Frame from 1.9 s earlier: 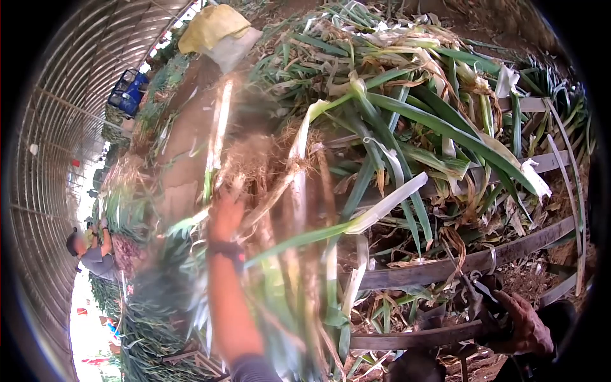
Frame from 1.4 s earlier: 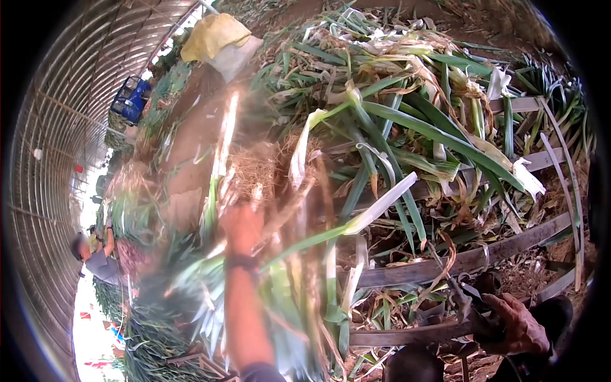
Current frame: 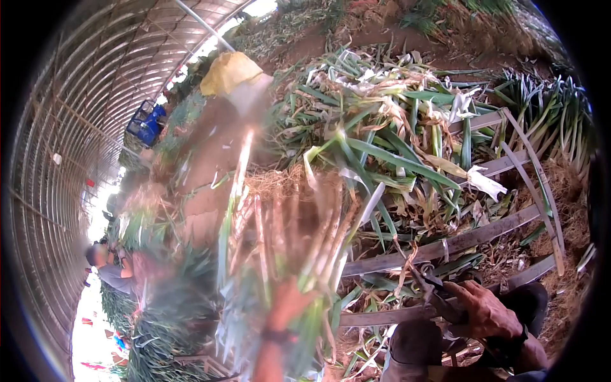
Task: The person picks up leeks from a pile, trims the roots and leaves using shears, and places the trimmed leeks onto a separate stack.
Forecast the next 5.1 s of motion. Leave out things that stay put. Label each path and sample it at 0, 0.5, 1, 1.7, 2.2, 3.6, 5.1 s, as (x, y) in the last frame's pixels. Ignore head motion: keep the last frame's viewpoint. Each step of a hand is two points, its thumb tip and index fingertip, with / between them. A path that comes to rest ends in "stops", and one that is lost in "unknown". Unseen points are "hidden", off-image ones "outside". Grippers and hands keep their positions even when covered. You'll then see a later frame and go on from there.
dark metal shears: (438, 296) (440, 303) (434, 296) (438, 300) (433, 301) (455, 300) (476, 318)
bunch of three long leeks: (315, 269) (369, 297) (371, 294) (371, 294) (371, 294) (386, 294) (385, 298)
handful of unpeeled leeks: (282, 263) (282, 263) (275, 264) (312, 268) (319, 278) stops
left hand: (321, 293)/(291, 279) (375, 305)/(360, 295) (291, 276)/(260, 271) (326, 288)/(293, 271) (308, 281)/(297, 273) (396, 305)/(376, 279) (407, 316)/(389, 303)
right hand: (452, 333)/(449, 285) (455, 338)/(449, 288) (451, 334)/(446, 284) (454, 337)/(450, 286) (447, 336)/(442, 293) (458, 327)/(463, 283) (481, 346)/(488, 310)

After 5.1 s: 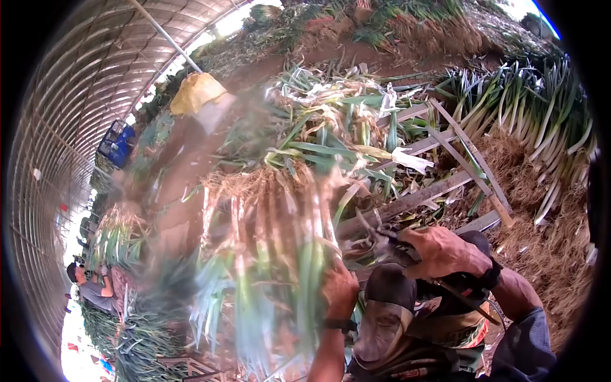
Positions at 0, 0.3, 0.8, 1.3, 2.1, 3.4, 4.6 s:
dark metal shears: (393, 245) (398, 257) (394, 265) (385, 255) (385, 240) (370, 247) (347, 238)
bunch of three long leeks: (325, 253) (329, 255) (337, 255) (340, 253) (339, 246) (332, 251) (333, 249)
left hand: (352, 274)/(333, 263) (355, 269)/(337, 251) (360, 268)/(340, 256) (362, 263)/(347, 255) (357, 255)/(345, 247) (340, 268)/(332, 263) (336, 261)/(327, 257)
right hand: (407, 270)/(405, 239) (413, 284)/(406, 248) (408, 287)/(406, 264) (399, 280)/(396, 252) (402, 264)/(401, 234) (387, 269)/(388, 244) (364, 261)/(366, 237)

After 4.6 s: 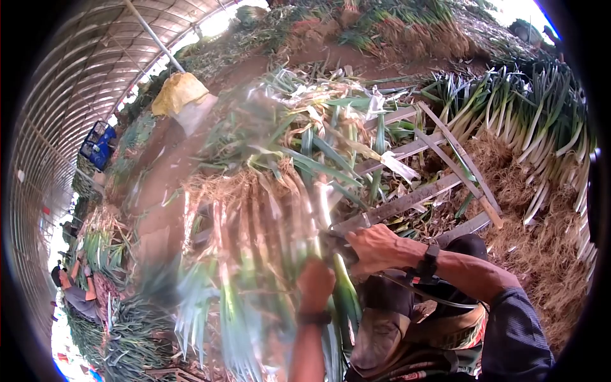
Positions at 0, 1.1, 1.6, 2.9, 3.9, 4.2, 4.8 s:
dark metal shears: (339, 244) (325, 220) (317, 206) (354, 280) (319, 225) (314, 216) (348, 269)
left hand: (326, 268)/(316, 264) (331, 267)/(317, 261) (329, 260)/(317, 259) (314, 277)/(296, 269) (316, 270)/(303, 258) stops
right hand: (357, 268)/(358, 243) (341, 237)/(343, 217) (336, 219)/(325, 203) (374, 302)/(366, 274) (334, 241)/(322, 216) (327, 230)/(322, 214) (364, 292)/(354, 262)

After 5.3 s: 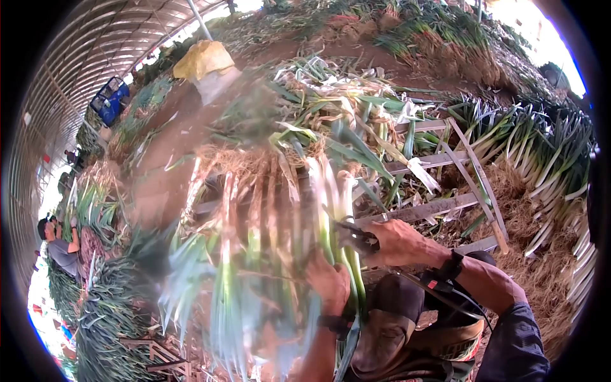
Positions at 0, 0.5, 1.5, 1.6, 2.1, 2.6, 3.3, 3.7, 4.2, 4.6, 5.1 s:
dark metal shears: (357, 238) (355, 236) (390, 254) (390, 251) (412, 247) (418, 242) (427, 236) hidden hidden hidden hidden
bunch of three long leeks: (338, 246) (336, 243) (334, 252) (333, 251) (337, 244) (344, 243) (335, 242) (342, 233) (344, 268) (344, 287) (291, 288)
peeled leek skins and leaves: hidden hidden hidden hidden hidden hidden hidden hidden hidden (383, 160) (399, 210)
left hand: (336, 265)/(316, 248) (333, 258)/(315, 245) (334, 255)/(311, 240) (334, 253)/(312, 238) (347, 255)/(329, 246) (357, 254)/(339, 257) (345, 262)/(329, 255) (348, 287)/(336, 272) (351, 327)/(335, 305) (338, 352)/(327, 339) (305, 358)/(295, 329)
right hand: (368, 250)/(351, 234) (368, 254)/(360, 232) (394, 284)/(389, 250) (396, 280)/(392, 247) (414, 274)/(418, 237) (417, 269)/(419, 236) (415, 260)/(421, 237) (389, 235)/(411, 175) (370, 177)/(368, 172) (387, 141)/(389, 137) (408, 198)/(393, 184)

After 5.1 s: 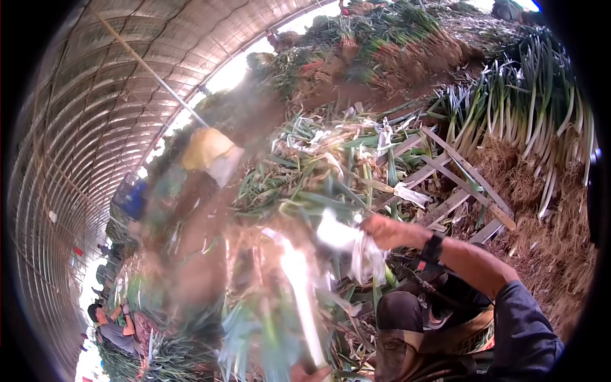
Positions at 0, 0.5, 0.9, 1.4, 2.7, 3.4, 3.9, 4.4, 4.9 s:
bunch of three long leeks: (307, 320) (326, 317) (306, 328) (318, 329) (258, 337) (232, 343) (195, 335) (195, 321) (207, 306)
peeled leek skins and leaves: (355, 246) (343, 227) (336, 257) (325, 222) (348, 225) stops
left hand: (327, 370)/(319, 351) (335, 370)/(338, 359) (327, 373)/(323, 357) (328, 376)/(333, 363) (282, 362)/(286, 344) (234, 351)/(234, 331) (180, 330)/(184, 320) (181, 309)/(184, 305) (195, 303)/(188, 286)
right hand: (365, 233)/(349, 228) (338, 221)/(335, 219) (335, 250)/(327, 246) (333, 215)/(323, 203) (327, 348)/(325, 338) (327, 358)/(309, 341) (350, 336)/(354, 332) (331, 334)/(324, 333) (336, 360)/(336, 350)

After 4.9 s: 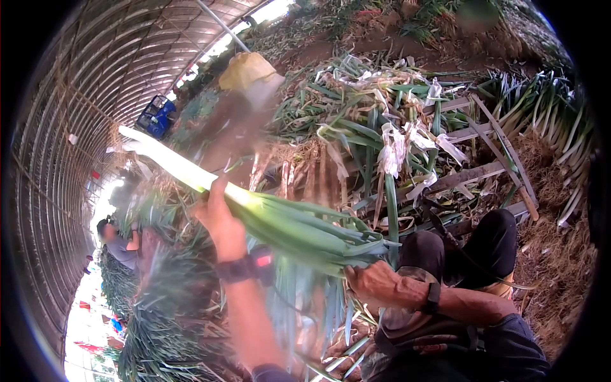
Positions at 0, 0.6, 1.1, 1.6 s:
bunch of three long leeks: (234, 199) (247, 194) (260, 197) (269, 195)
left hand: (221, 193)/(218, 173) (242, 180)/(238, 176) (247, 177)/(250, 179) (263, 181)/(261, 182)
right hand: (353, 290)/(356, 278) (326, 279)/(323, 266) (328, 291)/(333, 290) (343, 295)/(338, 289)

